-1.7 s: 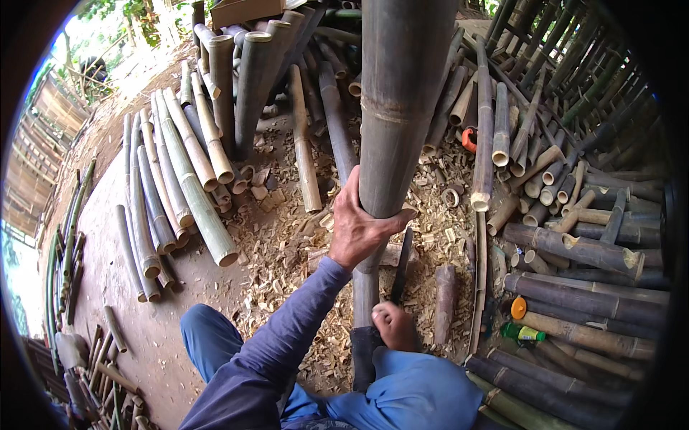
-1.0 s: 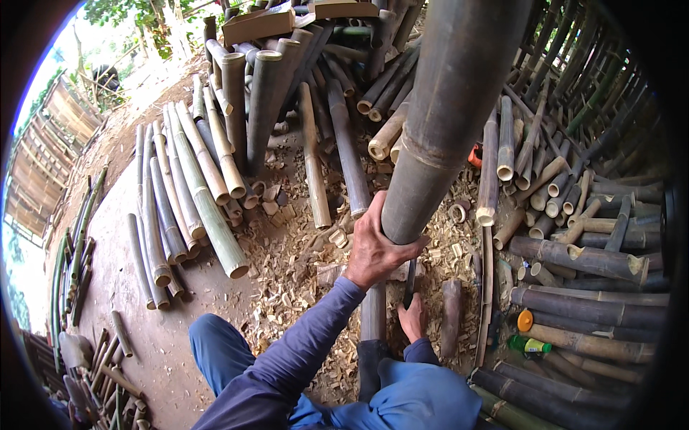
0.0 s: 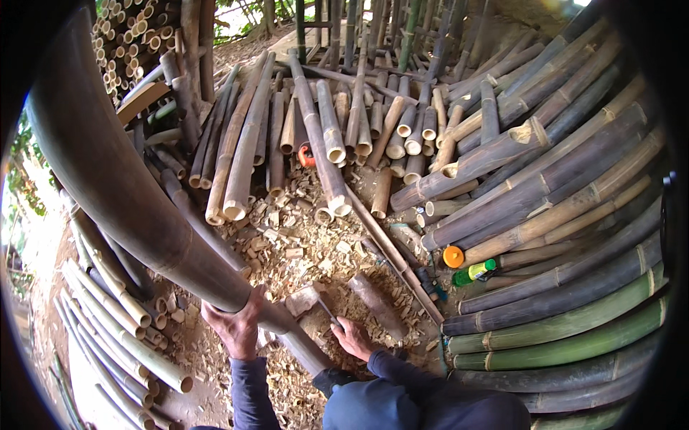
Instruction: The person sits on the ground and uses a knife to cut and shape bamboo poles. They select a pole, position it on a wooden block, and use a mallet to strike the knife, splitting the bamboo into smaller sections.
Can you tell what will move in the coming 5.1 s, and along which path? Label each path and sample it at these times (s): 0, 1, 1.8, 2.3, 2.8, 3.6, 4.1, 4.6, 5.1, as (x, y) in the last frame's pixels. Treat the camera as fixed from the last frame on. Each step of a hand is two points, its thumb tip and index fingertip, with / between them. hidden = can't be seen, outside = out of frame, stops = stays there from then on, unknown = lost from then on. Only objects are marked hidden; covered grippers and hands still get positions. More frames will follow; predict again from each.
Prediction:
dark brown bamboo pole: (183, 258) (184, 292) (191, 290) (189, 309) (195, 301) (187, 305) (184, 305) (184, 307) (180, 296)
broad straight knife: (328, 313) (361, 307) stops
long narrow curved knife: (415, 263) (415, 263) (408, 262) (329, 307) (321, 294) (311, 267) (321, 268) (317, 260) (323, 263)
left hand: (261, 291)/(217, 280) (221, 283)/(198, 281) (224, 285)/(194, 280) (204, 291)/(190, 291) (209, 290)/(197, 286) (186, 290)/(179, 288) (195, 296)/(176, 284) (186, 291)/(174, 290) (200, 285)/(177, 274)
right hand: (335, 324)/(340, 320) (398, 298)/(408, 284) (410, 292)/(422, 283) (340, 336)/(349, 326) (328, 320)/(338, 313) (320, 307)/(332, 300) (323, 309)/(334, 302) (326, 306)/(335, 295) (324, 305)/(334, 294)

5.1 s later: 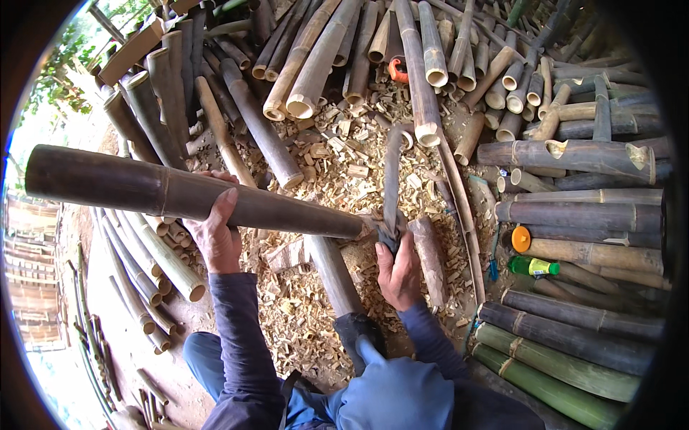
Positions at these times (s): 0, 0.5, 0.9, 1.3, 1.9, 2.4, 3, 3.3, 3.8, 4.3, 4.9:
dark brown bamboo pole: (205, 200) (212, 213) (206, 225) (208, 215) (205, 217) (204, 221) (208, 226) (202, 237) (203, 233) (204, 238) (198, 228)
long narrow curved knife: (391, 193) (383, 210) (379, 191) (375, 192) (390, 184) (391, 191) (373, 224) (374, 207) (366, 204) (372, 218) (369, 216)
left hand: (233, 190)/(207, 172) (224, 220)/(202, 186) (216, 209)/(201, 205) (215, 209)/(194, 192) (210, 201)/(194, 195) (220, 206)/(194, 193) (219, 228)/(195, 200) (209, 224)/(191, 217) (217, 216)/(195, 204) (205, 223)/(189, 218) (220, 217)/(197, 203)
right hand: (377, 243)/(391, 233) (374, 245)/(386, 245) (378, 248)/(392, 245) (374, 242)/(387, 237) (379, 243)/(393, 239) (378, 244)/(391, 238) (371, 251)/(386, 247) (379, 248)/(392, 249) (374, 244)/(388, 242) (374, 252)/(389, 251) (376, 245)/(388, 242)

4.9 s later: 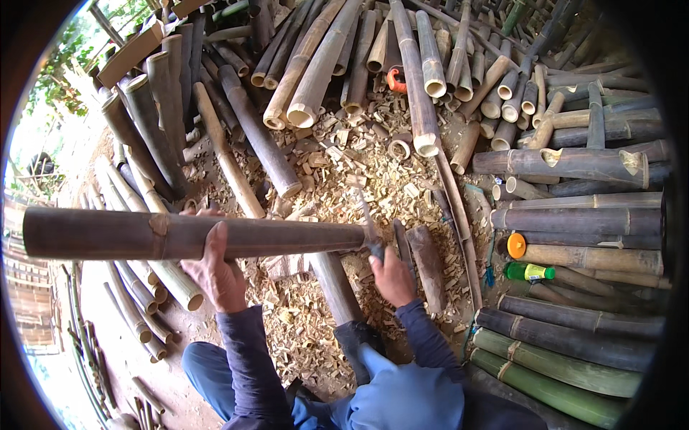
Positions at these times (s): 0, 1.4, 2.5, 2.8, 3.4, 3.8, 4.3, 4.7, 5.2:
dark brown bamboo pole: (202, 236) (269, 199) (310, 255) (309, 256) (225, 287) (215, 270) stops
broad straight knife: (404, 249) (408, 264) (302, 232) (323, 245) (369, 270) (293, 254) (271, 253) stops
long narrow curved knife: (369, 226) (398, 186) stops
wooden club mallet: (427, 267) (427, 267) (427, 267) (427, 267) (427, 267) (427, 267) (436, 264) (399, 233) (371, 150)
left hand: (225, 226)/(199, 211) (318, 255)/(273, 224) (381, 250)/(362, 202) (373, 239)/(339, 182) (252, 299)/(225, 291) (314, 280)/(314, 272) (285, 251)/(270, 252) stops
right hand: (376, 255)/(387, 251) (432, 276)/(443, 262) (366, 266)/(365, 253) (386, 260)/(380, 250) (402, 270)/(397, 272) (394, 276)/(417, 249) (442, 290)/(438, 295) (404, 290)/(399, 275) (362, 240)/(372, 199)

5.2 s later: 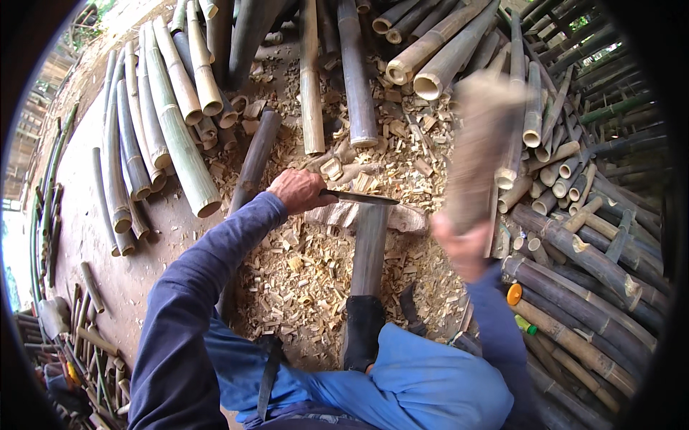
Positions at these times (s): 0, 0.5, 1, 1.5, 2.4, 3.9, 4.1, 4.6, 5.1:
broad straight knife: (351, 197) (357, 197) (355, 198) (355, 199) (346, 213) (335, 239) stops
wooden club mallet: (477, 156) (464, 115) (490, 115) (503, 120) (467, 231) (360, 285) (367, 255) (383, 257) (359, 321)
left hand: (332, 200)/(313, 194) (340, 205)/(320, 196) (340, 204)/(318, 195) (336, 206)/(313, 195) (318, 216)/(308, 208) (302, 238)/(299, 234) (305, 235)/(304, 230) (307, 236)/(308, 227) (302, 238)/(301, 231)
right hand: (433, 227)/(453, 195) (436, 188)/(457, 155) (442, 191)/(462, 163) (451, 188)/(473, 158) (459, 266)/(458, 244) (409, 261)/(399, 255) (413, 246)/(406, 239) (409, 248)/(404, 246) (405, 258)/(398, 255)

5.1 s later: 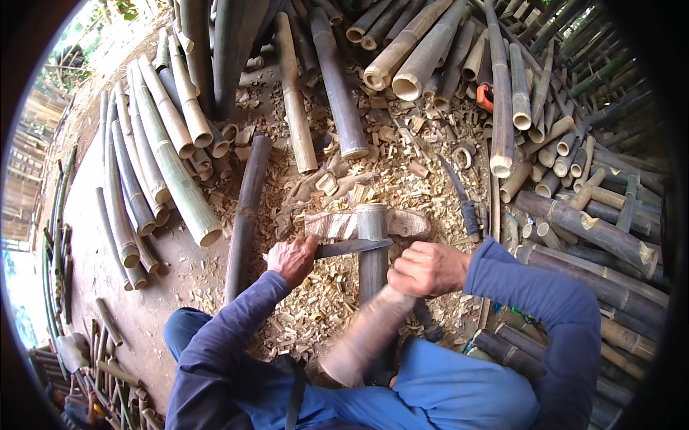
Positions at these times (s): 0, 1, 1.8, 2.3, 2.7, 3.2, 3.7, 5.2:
broad straight knife: (343, 247) (343, 242) (350, 208) (349, 209) (349, 210) stops
wooden club mallet: (368, 331) (381, 260) (446, 188) (431, 188) (428, 187) (397, 179) (405, 145) (435, 179)
left hand: (309, 254)/(307, 246) (313, 245)/(313, 238) (335, 214)/(313, 213) (334, 215)/(311, 214) (334, 217)/(311, 216) (335, 219)/(310, 217) (334, 219)/(311, 218) (330, 221)/(314, 212)
right hand: (413, 262)/(405, 260) (418, 233)/(410, 221) (441, 237)/(450, 199) (431, 242)/(440, 204) (428, 245)/(437, 210) (418, 227)/(428, 185) (411, 212)/(422, 172) (440, 222)/(435, 193)

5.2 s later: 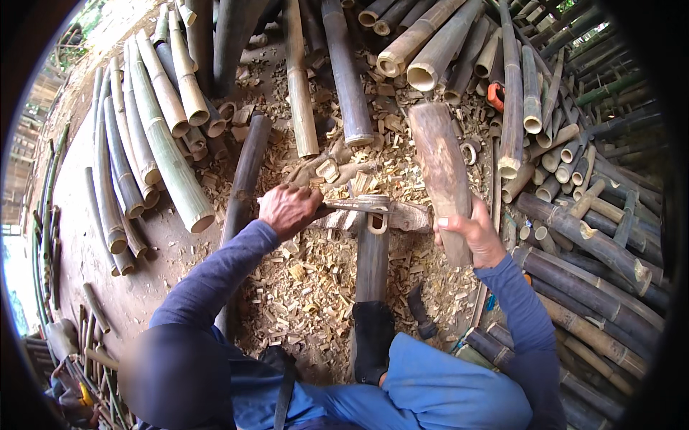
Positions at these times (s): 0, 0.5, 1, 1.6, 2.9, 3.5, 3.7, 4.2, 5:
broad straight knife: (347, 206) (345, 239) (342, 238) (343, 236) (331, 203) (335, 206) (335, 206) (334, 206) (353, 208)
wooden club mallet: (444, 177) (419, 194) (370, 271) (376, 311) (449, 143) (398, 193) (388, 187) (369, 175) (415, 202)
left hand: (328, 212)/(311, 202) (317, 241)/(308, 236) (307, 235)/(303, 235) (306, 239)/(303, 235) (322, 223)/(317, 218) (315, 211)/(292, 207) (315, 213)/(291, 210) (315, 214)/(291, 210) (339, 216)/(314, 215)
right hand: (447, 222)/(441, 191) (425, 242)/(429, 201) (416, 244)/(402, 233) (419, 255)/(406, 245) (445, 199)/(456, 160) (405, 243)/(417, 206) (402, 234)/(415, 192) (383, 216)/(398, 189) (423, 238)/(439, 197)

